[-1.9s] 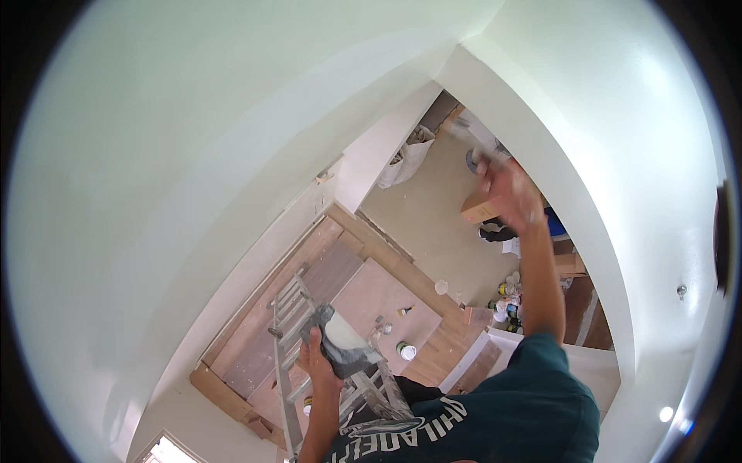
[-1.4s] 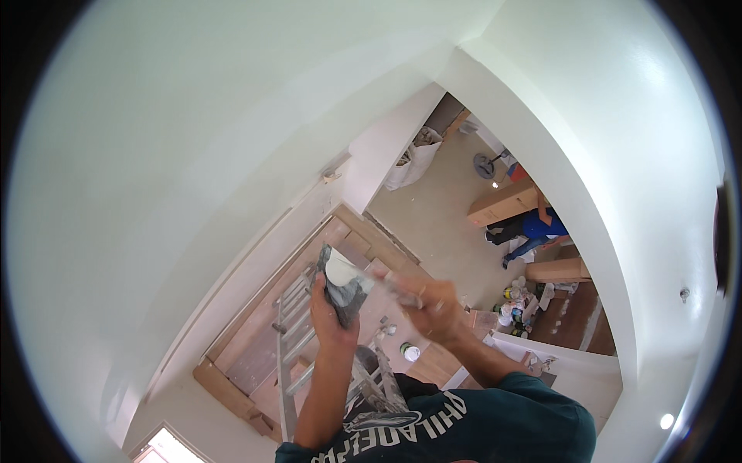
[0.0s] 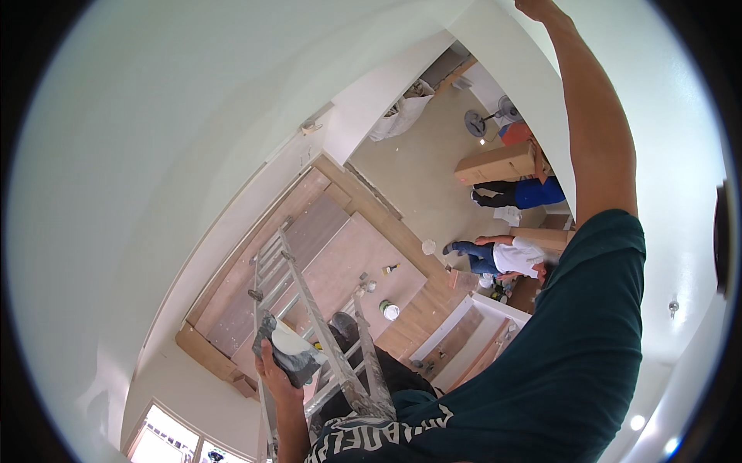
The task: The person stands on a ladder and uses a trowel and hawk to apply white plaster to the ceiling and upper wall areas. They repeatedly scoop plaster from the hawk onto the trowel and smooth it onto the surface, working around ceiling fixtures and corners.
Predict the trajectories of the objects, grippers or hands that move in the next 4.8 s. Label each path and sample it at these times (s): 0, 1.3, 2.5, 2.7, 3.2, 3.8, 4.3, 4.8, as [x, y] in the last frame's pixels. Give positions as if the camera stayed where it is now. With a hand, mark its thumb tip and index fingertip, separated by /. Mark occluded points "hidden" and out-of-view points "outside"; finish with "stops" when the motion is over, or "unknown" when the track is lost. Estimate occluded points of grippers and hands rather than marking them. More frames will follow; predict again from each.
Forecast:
small metal plastering scraper blade: hidden [433, 95] [463, 102] [510, 66] [500, 40] [499, 33] [506, 38] [490, 26]
wide metal hawk blade with plaster blob: [289, 351] [293, 328] [269, 353] [275, 349] [268, 352] [271, 351] stops
left hand: [263, 343]/[264, 337] [257, 317]/[271, 302] [234, 341]/[247, 321] [238, 339]/[250, 319] [236, 342]/[247, 324] [238, 341]/[251, 324] [240, 339]/[252, 324] [243, 338]/[255, 322]
right hand: outside [454, 127]/[423, 99] [471, 116]/[475, 112] [513, 72]/[518, 76] [507, 46]/[512, 52] [505, 39]/[511, 49] [511, 43]/[517, 52] [499, 26]/[506, 35]

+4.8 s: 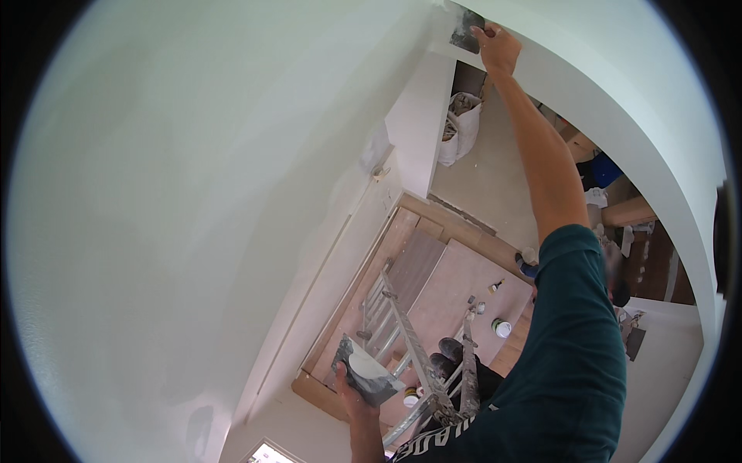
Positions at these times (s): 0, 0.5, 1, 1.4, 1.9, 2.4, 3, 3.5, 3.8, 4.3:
small metal plastering scraper blade: [466, 30] [446, 33] [452, 44] [398, 295] [369, 370] [410, 369] [299, 402] [340, 390] [350, 383] [351, 382]
wide metal hawk blade with plaster blob: [368, 370] [370, 372] [370, 367] [361, 365] [353, 415] [396, 431] [315, 432] [349, 417] [355, 416] [366, 415]
left hand: [338, 364]/[349, 351] [340, 364]/[352, 354] [337, 356]/[351, 341] [333, 361]/[344, 346] [326, 415]/[331, 394] [360, 427]/[368, 400] [295, 436]/[300, 418] [320, 415]/[330, 397] [321, 413]/[335, 395] [336, 415]/[350, 399]
right hand: [472, 26]/[484, 30] [444, 23]/[452, 15] [457, 43]/[461, 42] [410, 301]/[406, 288] [405, 378]/[375, 370] [429, 372]/[424, 357] [421, 408]/[429, 401] [421, 404]/[432, 400] [422, 401]/[430, 396] [429, 400]/[431, 394]

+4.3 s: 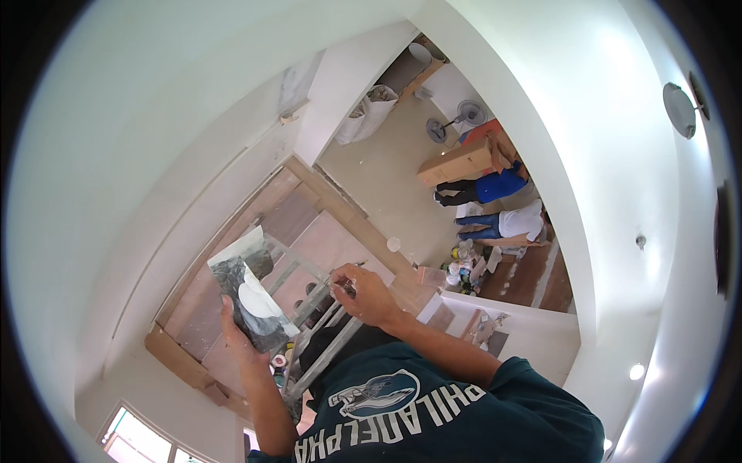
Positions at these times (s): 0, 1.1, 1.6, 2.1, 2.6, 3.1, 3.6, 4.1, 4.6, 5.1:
small metal plastering scraper blade: [246, 253] [258, 254] [251, 250] [283, 256] [286, 237] [273, 229] [265, 228] [292, 255] [222, 281] [264, 249]
wide metal hawk blade with plaster blob: [256, 306] [262, 303] [256, 318] [270, 328] [266, 312] [261, 295] [261, 286] [264, 286] [227, 327] [242, 327]
left hand: [221, 298]/[238, 283] [231, 293]/[250, 281] [217, 297]/[239, 271] [239, 295]/[263, 276] [247, 275]/[268, 254] [230, 263]/[250, 247] [231, 259]/[246, 257] [234, 255]/[249, 253] [212, 292]/[233, 315] [199, 282]/[247, 269]
right hand: [334, 288]/[336, 282] [345, 287]/[341, 283] [343, 292]/[339, 287] [327, 298]/[328, 291] [323, 303]/[322, 295] [325, 297]/[325, 289] [334, 288]/[335, 282] [332, 279]/[335, 277] [332, 283]/[334, 279] [328, 291]/[345, 295]

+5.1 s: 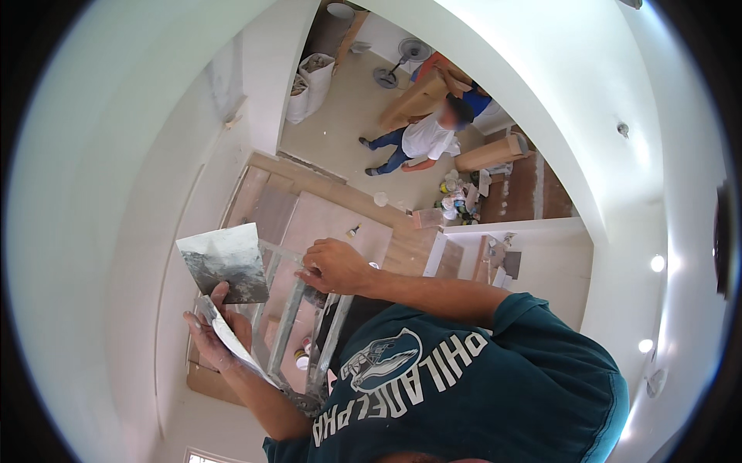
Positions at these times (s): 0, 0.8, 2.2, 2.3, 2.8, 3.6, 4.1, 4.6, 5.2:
small metal plastering scraper blade: [225, 264] [247, 250] [287, 258] [284, 251] [290, 268] [301, 270] [307, 264] [298, 255] [258, 242]
wide metal hawk blade with plaster blob: [232, 341] [260, 318] [292, 331] [298, 325] [300, 341] [304, 341] [310, 338] [309, 327] [302, 292]
left hand: [182, 316]/[217, 288] [217, 295]/[239, 269] [269, 312]/[289, 291] [276, 304]/[296, 280] [285, 319]/[309, 290] [295, 321]/[317, 292] [293, 312]/[316, 293] [286, 293]/[307, 275] [262, 285]/[278, 265]
right hand: [303, 277]/[321, 275] [306, 278]/[306, 271] [312, 281]/[295, 261] [307, 282]/[289, 258] [309, 294]/[298, 273] [313, 281]/[314, 273] [317, 291]/[308, 271] [317, 281]/[305, 262] [305, 267]/[290, 252]

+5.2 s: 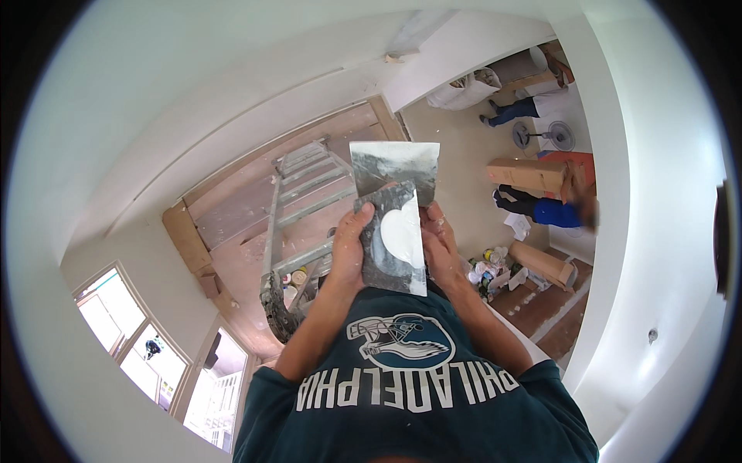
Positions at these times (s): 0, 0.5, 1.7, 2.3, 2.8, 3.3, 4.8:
small metal plastering scraper blade: [395, 169] [460, 136] [363, 197] [449, 168] [456, 162] [420, 165] [530, 98]
wide metal hawk blade with plaster blob: [392, 238] [320, 170] [334, 197] [340, 192] [347, 183] [349, 182] [373, 190]
left hand: [367, 204]/[389, 201] [277, 187]/[289, 164] [311, 179]/[332, 173] [298, 178]/[321, 164] [315, 163]/[330, 154] [321, 172]/[331, 163] [346, 170]/[353, 168]
right hand: [408, 222]/[402, 200] [462, 150]/[469, 129] [389, 239]/[373, 209] [455, 191]/[454, 165] [461, 160]/[480, 114] [415, 165]/[448, 108] [524, 113]/[540, 106]

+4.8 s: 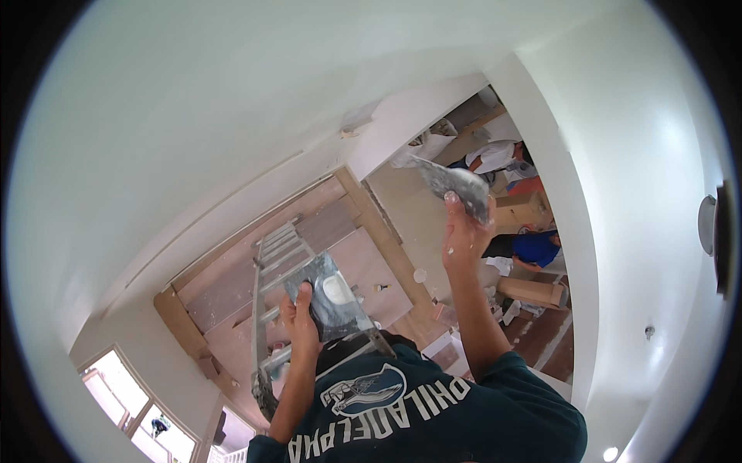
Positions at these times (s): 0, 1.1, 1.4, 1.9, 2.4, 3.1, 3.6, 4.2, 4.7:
small metal plastering scraper blade: [452, 188] [556, 69] [552, 69] stops
wide metal hawk blade with plaster blob: [327, 297] [231, 407] [226, 401] stops
left hand: [301, 285]/[308, 279] [213, 392]/[227, 388] [208, 389]/[220, 383] [209, 386]/[219, 381] [209, 388]/[218, 382] [210, 387]/[217, 382] stops
right hand: [449, 203]/[463, 193] [562, 67]/[573, 62] [558, 62]/[561, 53] [548, 59]/[550, 53] [546, 58]/[547, 54] [545, 57]/[547, 53] [549, 57]/[552, 52] stops

